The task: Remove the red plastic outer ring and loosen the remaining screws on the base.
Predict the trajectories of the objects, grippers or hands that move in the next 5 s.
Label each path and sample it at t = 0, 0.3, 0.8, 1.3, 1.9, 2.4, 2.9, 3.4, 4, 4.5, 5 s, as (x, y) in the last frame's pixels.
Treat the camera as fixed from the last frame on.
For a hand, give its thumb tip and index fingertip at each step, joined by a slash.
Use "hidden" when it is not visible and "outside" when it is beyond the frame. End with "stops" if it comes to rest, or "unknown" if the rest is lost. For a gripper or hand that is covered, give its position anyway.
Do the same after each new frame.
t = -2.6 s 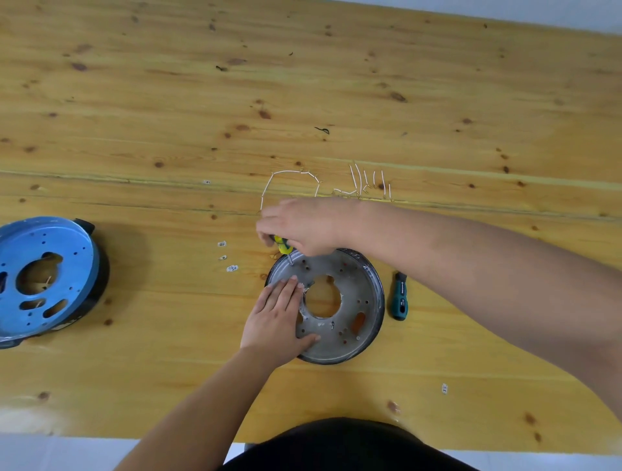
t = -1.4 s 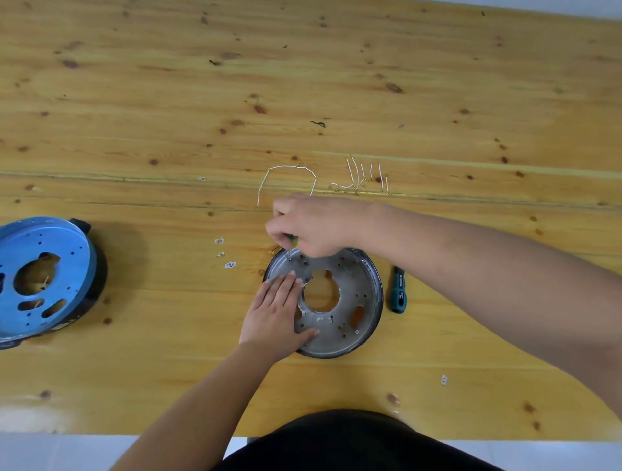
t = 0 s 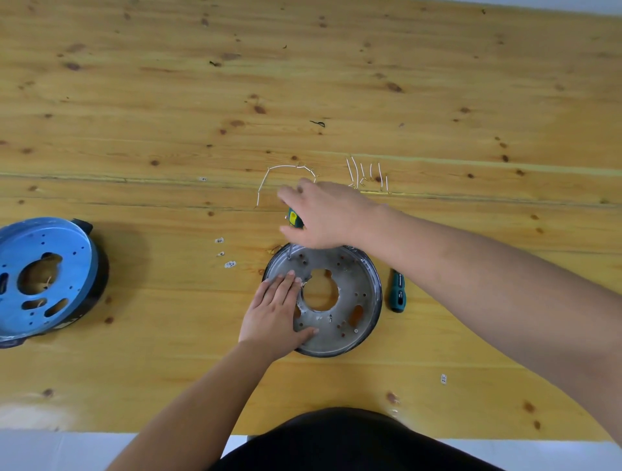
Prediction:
yellow and green screwdriver: (294, 221) (296, 221) (308, 232) (322, 228) (333, 231) (342, 232) (342, 226) (342, 232) (336, 233) (339, 236) (345, 239)
small silver screw: hidden hidden hidden (291, 256) (294, 258) (297, 260) (285, 253) (274, 224) (284, 218) stops
left hand: (318, 323)/(296, 273) (319, 324)/(297, 273) (318, 323)/(296, 273) (319, 324)/(297, 273) (294, 273)/(286, 266) (292, 264)/(297, 255) (279, 245)/(283, 244) (268, 223)/(275, 223) (280, 217)/(281, 213) (278, 220)/(278, 217) (276, 255)/(283, 247)
right hand: (285, 220)/(290, 200) (287, 219)/(285, 199) (320, 227)/(307, 222) (338, 224)/(328, 217) (352, 226)/(344, 218) (365, 229)/(355, 218) (366, 223)/(361, 214) (354, 221)/(353, 217) (349, 222)/(348, 217) (352, 223)/(352, 219) (356, 219)/(359, 216)

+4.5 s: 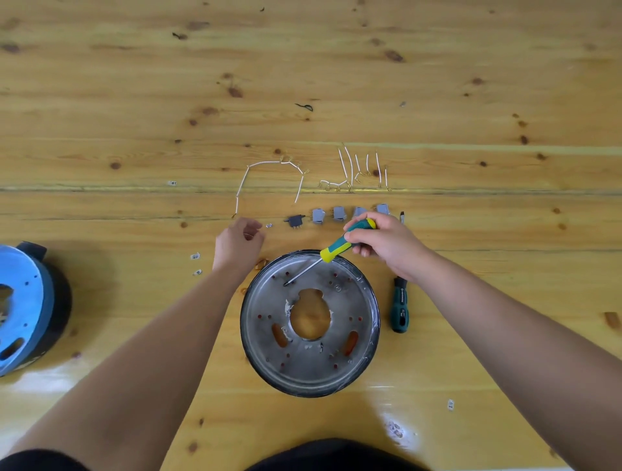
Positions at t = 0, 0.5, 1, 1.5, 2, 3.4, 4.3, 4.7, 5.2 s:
yellow and green screwdriver: (330, 253) (337, 260) (344, 261) (350, 267) (359, 260) (345, 272) (335, 285) (329, 285) (343, 266)
round gray metal base plate: (310, 322) (304, 329) (303, 324) (302, 321) (300, 340) stops
left hand: (261, 232)/(261, 227) (258, 276)/(267, 265) (244, 345)/(239, 302) (239, 289)/(244, 276) (265, 331)/(262, 293) (322, 356)/(320, 313) stops
right hand: (346, 238)/(345, 232) (349, 237)/(352, 231) (351, 227)/(354, 227) (353, 236)/(359, 234) (362, 231)/(368, 231) (327, 273)/(336, 251) (349, 279)/(325, 289) (345, 278)/(321, 277) (334, 263)/(335, 233)

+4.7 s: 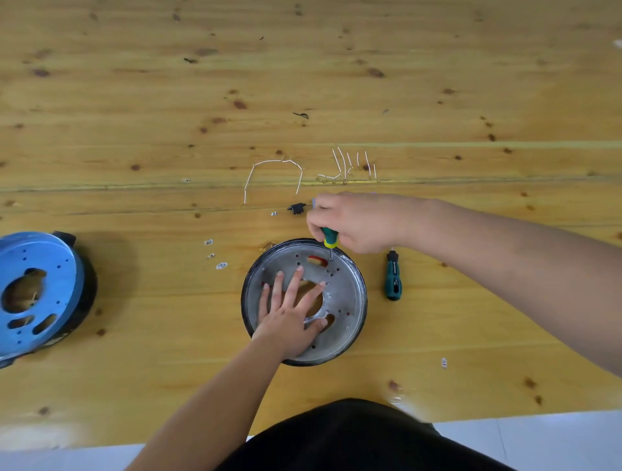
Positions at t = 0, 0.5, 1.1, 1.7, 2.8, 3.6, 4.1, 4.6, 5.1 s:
yellow and green screwdriver: (330, 240) (341, 226) (339, 236) (344, 231) (354, 237) (369, 245) (370, 242) (360, 239) (332, 254)
small silver screw: hidden hidden hidden hidden (335, 263) (338, 269) (338, 260) (310, 247) (263, 217)
left hand: (327, 316)/(322, 280) (326, 317)/(322, 280) (326, 316)/(322, 281) (327, 317)/(322, 281) (327, 316)/(322, 281) (329, 261)/(329, 257) (328, 255)/(331, 257) (302, 250)/(305, 249) (255, 221)/(259, 217)
right hand: (343, 233)/(324, 234) (334, 222)/(333, 200) (341, 238)/(328, 216) (338, 229)/(332, 204) (366, 237)/(362, 237) (375, 246)/(377, 241) (376, 242)/(379, 237) (359, 218)/(365, 207) (335, 222)/(338, 221)

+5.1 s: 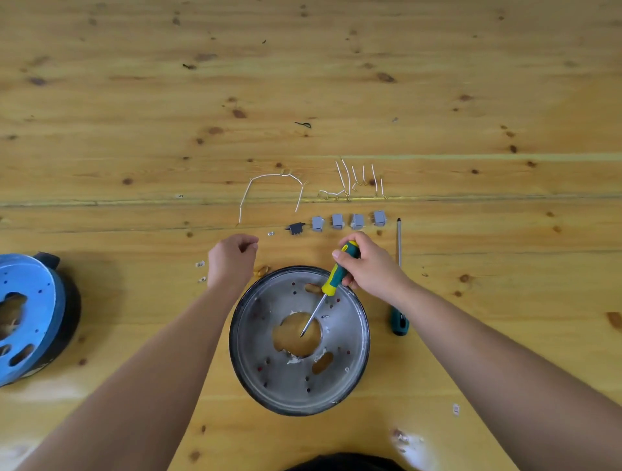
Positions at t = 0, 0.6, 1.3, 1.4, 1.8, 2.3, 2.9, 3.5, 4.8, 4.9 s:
yellow and green screwdriver: (331, 285) (331, 283) (336, 284) (340, 282) (358, 277) (360, 278) (364, 268) (365, 270) (340, 289) (342, 288)
left hand: (248, 243)/(254, 238) (256, 238)/(261, 236) (277, 278)/(274, 269) (269, 284)/(268, 275) (226, 316)/(234, 301) (236, 310)/(242, 296) (303, 341)/(301, 306) (326, 360)/(318, 312) stops
right hand: (336, 250)/(339, 248) (332, 248)/(335, 241) (341, 246)/(344, 241) (344, 246)/(348, 239) (358, 257)/(367, 235) (361, 260)/(369, 236) (368, 253)/(375, 229) (370, 254)/(377, 231) (335, 273)/(337, 259) (347, 291)/(332, 266)

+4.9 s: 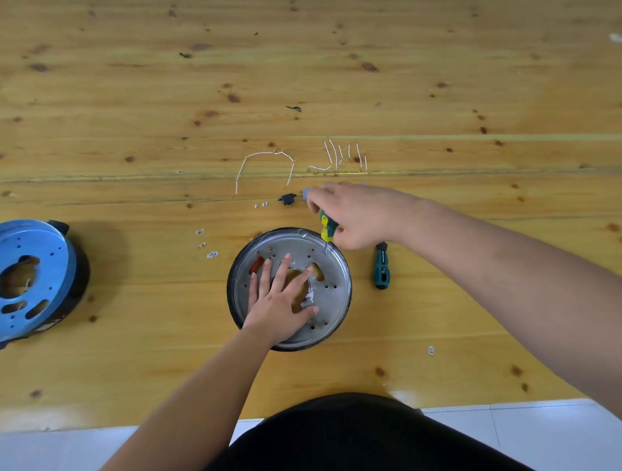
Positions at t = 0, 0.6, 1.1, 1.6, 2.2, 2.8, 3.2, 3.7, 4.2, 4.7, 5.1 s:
yellow and green screwdriver: (328, 231) (328, 237) (331, 227) (332, 232) (335, 228) (330, 222) (338, 223) (344, 222) (354, 232) stops
left hand: (316, 306)/(309, 267) (316, 307)/(310, 267) (317, 306)/(309, 267) (316, 306)/(309, 267) (316, 307)/(309, 267) (316, 307)/(309, 267) (317, 306)/(309, 267) (317, 306)/(309, 267) (313, 288)/(305, 263) (323, 253)/(323, 248) (320, 248)/(322, 255)
right hand: (331, 232)/(319, 213) (323, 221)/(328, 216) (329, 233)/(326, 207) (321, 215)/(332, 202) (326, 207)/(343, 189) (325, 225)/(322, 199) (330, 221)/(336, 211) (349, 223)/(349, 215) (357, 225)/(359, 219) (361, 224)/(361, 218) (359, 221)/(359, 214)

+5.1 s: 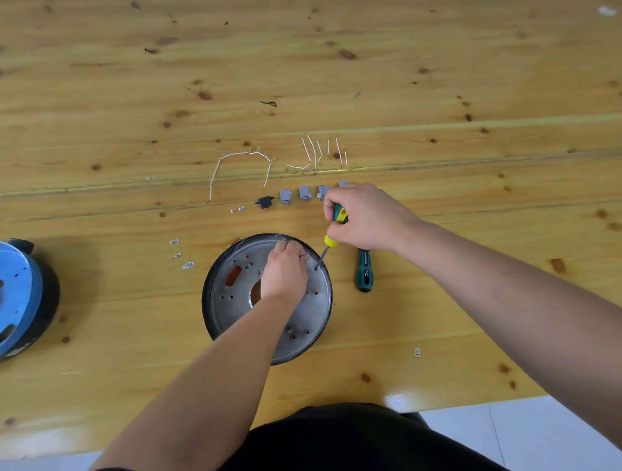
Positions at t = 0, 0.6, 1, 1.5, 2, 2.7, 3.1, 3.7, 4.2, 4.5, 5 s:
yellow and green screwdriver: (332, 238) (385, 204) (408, 230) (379, 255) (381, 249) stops
round gray metal base plate: (267, 298) (267, 298) (267, 298) (267, 298) (267, 298) (267, 298) (267, 298) (267, 298) (267, 298) (266, 300) (294, 296)
small silver screw: (303, 255) (281, 273) (298, 274) (305, 274) (305, 278) (265, 264) (248, 212) (222, 212) stops
left hand: (299, 254)/(301, 260) (278, 270)/(284, 265) (293, 271)/(296, 268) (300, 273)/(303, 271) (307, 278)/(298, 275) (269, 264)/(257, 262) (268, 270)/(273, 262) (276, 281)/(282, 261) (269, 272)/(279, 264) (218, 276)/(211, 265) (232, 285)/(236, 269)
right hand: (333, 227)/(332, 221) (407, 197)/(405, 198) (408, 241)/(417, 235) (375, 259)/(386, 260) (305, 277)/(305, 277) (270, 264)/(270, 263) (257, 213)/(255, 217) (225, 207)/(227, 211) (299, 229)/(303, 231) (312, 277)/(314, 272) (346, 269)/(350, 275)

